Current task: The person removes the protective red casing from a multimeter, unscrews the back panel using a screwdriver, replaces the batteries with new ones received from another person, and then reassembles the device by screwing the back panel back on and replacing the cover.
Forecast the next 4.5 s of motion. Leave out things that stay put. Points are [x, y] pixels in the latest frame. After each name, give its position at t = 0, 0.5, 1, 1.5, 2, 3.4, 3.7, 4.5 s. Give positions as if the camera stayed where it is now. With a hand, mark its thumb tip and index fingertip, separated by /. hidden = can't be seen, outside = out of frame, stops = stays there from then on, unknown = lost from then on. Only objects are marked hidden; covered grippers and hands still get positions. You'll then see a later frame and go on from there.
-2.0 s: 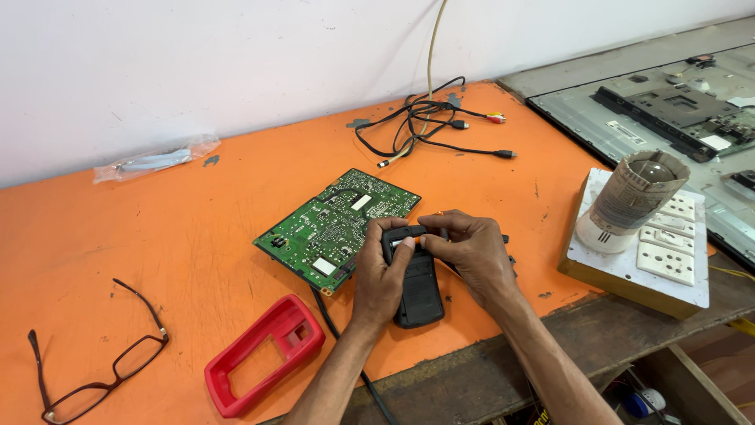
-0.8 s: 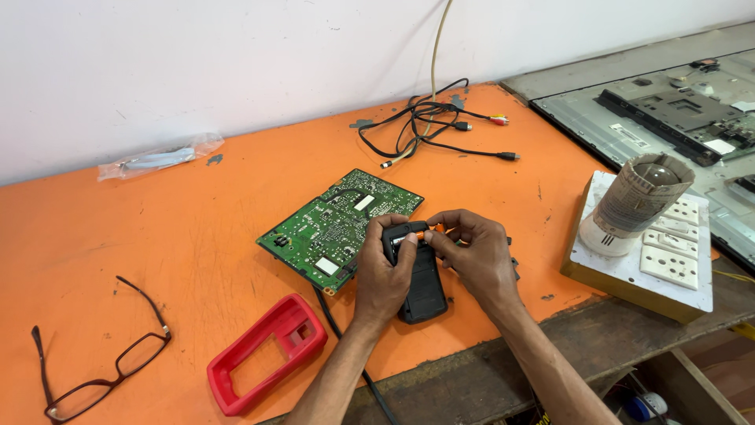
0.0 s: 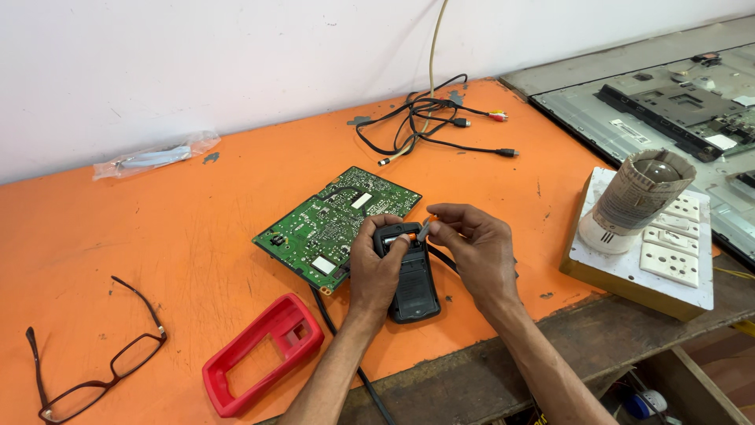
orange and white battery: [394, 240] [399, 242] [405, 244] [410, 246] [409, 242] [401, 242] stops
orange and white battery: [423, 231] [396, 238] [398, 238] [409, 238] [408, 235] [509, 327] [516, 319] [540, 294]
left hand: [407, 237]/[401, 225] [397, 235]/[404, 227] [392, 239]/[406, 226] [405, 244]/[410, 221] [403, 243]/[409, 220] [384, 222]/[397, 220] [392, 222]/[399, 219] [357, 221]/[397, 216]
right hand: [436, 224]/[433, 209] [404, 248]/[403, 238] [404, 253]/[402, 237] [420, 240]/[423, 208] [421, 242]/[421, 213] [488, 240]/[513, 218] [498, 235]/[500, 229] [545, 295]/[547, 279]

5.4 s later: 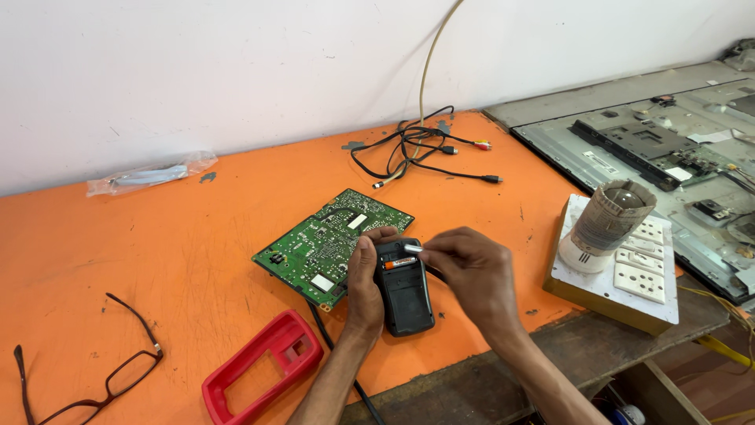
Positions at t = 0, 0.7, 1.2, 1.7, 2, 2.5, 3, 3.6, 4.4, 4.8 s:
orange and white battery: [414, 249] [401, 254] [403, 255] [399, 259] [394, 256] [398, 256] [395, 258] hidden hidden hidden
black battery cover: [498, 277] [498, 277] [498, 277] [498, 277] [498, 277] [494, 267] [416, 255] [405, 254] [409, 263] [409, 263]
left hand: [360, 238]/[394, 233] [390, 242]/[398, 234] [403, 256]/[396, 233] [401, 258]/[395, 239] [396, 256]/[390, 241] [400, 256]/[396, 242] [401, 256]/[400, 242] [401, 264]/[403, 245] [399, 285]/[406, 244] [401, 286]/[406, 244]
right hand: [425, 252]/[422, 246] [414, 254]/[412, 249] [431, 250]/[425, 236] [414, 258]/[409, 240] [480, 233]/[477, 220] [480, 286]/[489, 255] [426, 254]/[414, 240] [414, 253]/[406, 240] [413, 262]/[403, 251] [412, 264]/[402, 252]

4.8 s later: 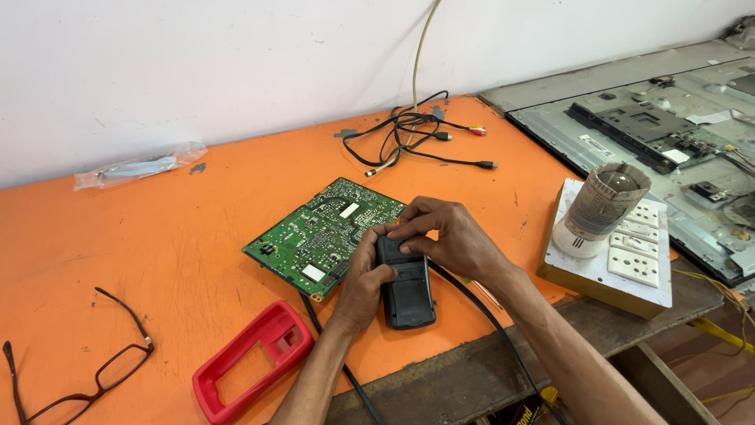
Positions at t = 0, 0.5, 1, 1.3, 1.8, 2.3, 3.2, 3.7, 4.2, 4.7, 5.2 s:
black multimeter: [406, 282] [405, 282] [406, 282] [407, 281] [407, 283] [403, 282] [402, 265] [382, 268] [388, 268] [392, 274] [391, 274]
black battery cover: [400, 250] [400, 250] [402, 250] [403, 250] [405, 250] [402, 247] [404, 235] [378, 237] stops
tiny screw: hidden hidden hidden hidden hidden hidden hidden hidden [420, 221] [389, 229] [389, 227]
left hand: [393, 273]/[399, 231] [393, 274]/[400, 233] [393, 275]/[400, 234] [393, 273]/[400, 232] [402, 256]/[404, 233] [402, 251]/[401, 232] [406, 246]/[403, 237] [387, 239]/[384, 237] [390, 240]/[388, 233] stops
right hand: [405, 251]/[394, 239] [406, 254]/[396, 239] [408, 256]/[402, 243] [404, 259]/[394, 245] [411, 251]/[406, 224] [414, 244]/[408, 221] [432, 235]/[430, 200] [427, 238]/[428, 234] [425, 219]/[427, 217] [393, 229]/[396, 227] [397, 236]/[392, 227]

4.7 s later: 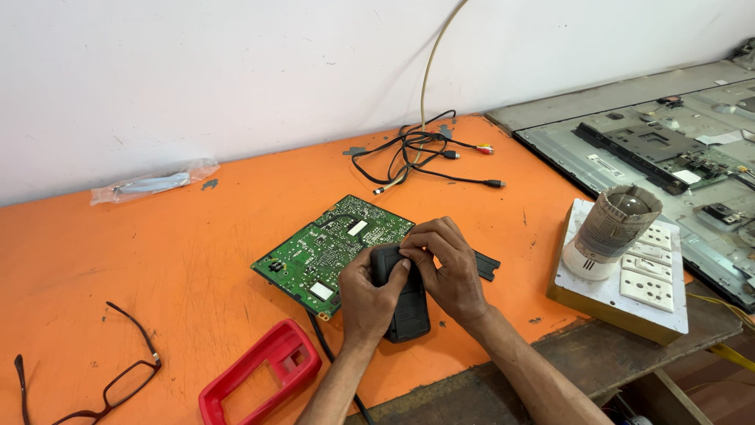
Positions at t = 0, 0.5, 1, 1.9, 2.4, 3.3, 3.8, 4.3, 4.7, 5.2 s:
green-handled screwdriver: hidden hidden [472, 285] [436, 235] [430, 237] [422, 247] stops
left hand: [406, 263]/[403, 258] [402, 266]/[400, 257] [400, 266]/[393, 243] [401, 262]/[404, 249] stops
right hand: [404, 250]/[408, 248] [409, 257]/[404, 248] [475, 301]/[481, 284] [431, 246]/[459, 209] [423, 248]/[448, 210] [414, 245]/[424, 214] [415, 245]/[430, 210] [418, 246]/[431, 210] stops

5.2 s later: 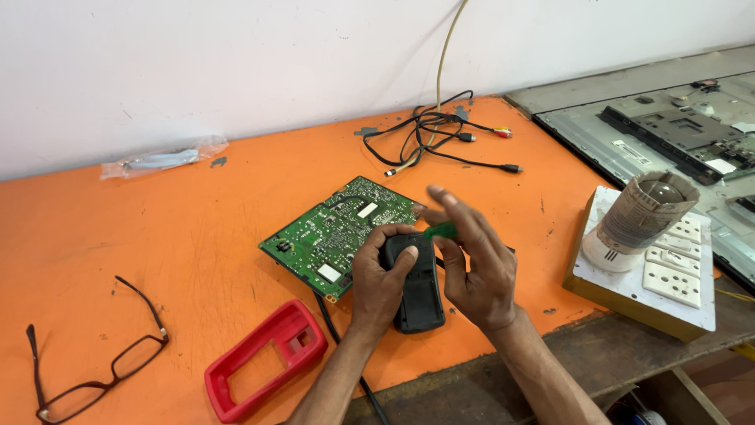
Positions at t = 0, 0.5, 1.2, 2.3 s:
black multimeter: [416, 283] [414, 280] [403, 269] [412, 253]
black battery cover: [410, 250] [407, 248] [396, 239] hidden
green-handled screwdriver: [438, 231] [440, 230] [484, 249] [446, 274]
tiny screw: [412, 237] [410, 235] [396, 226] hidden
left hand: [414, 250]/[413, 235] [413, 248]/[390, 214] [400, 240]/[387, 212] [406, 258]/[375, 193]
right hand: [436, 230]/[445, 194] [433, 232]/[449, 197] [466, 225]/[465, 218] [404, 279]/[432, 202]

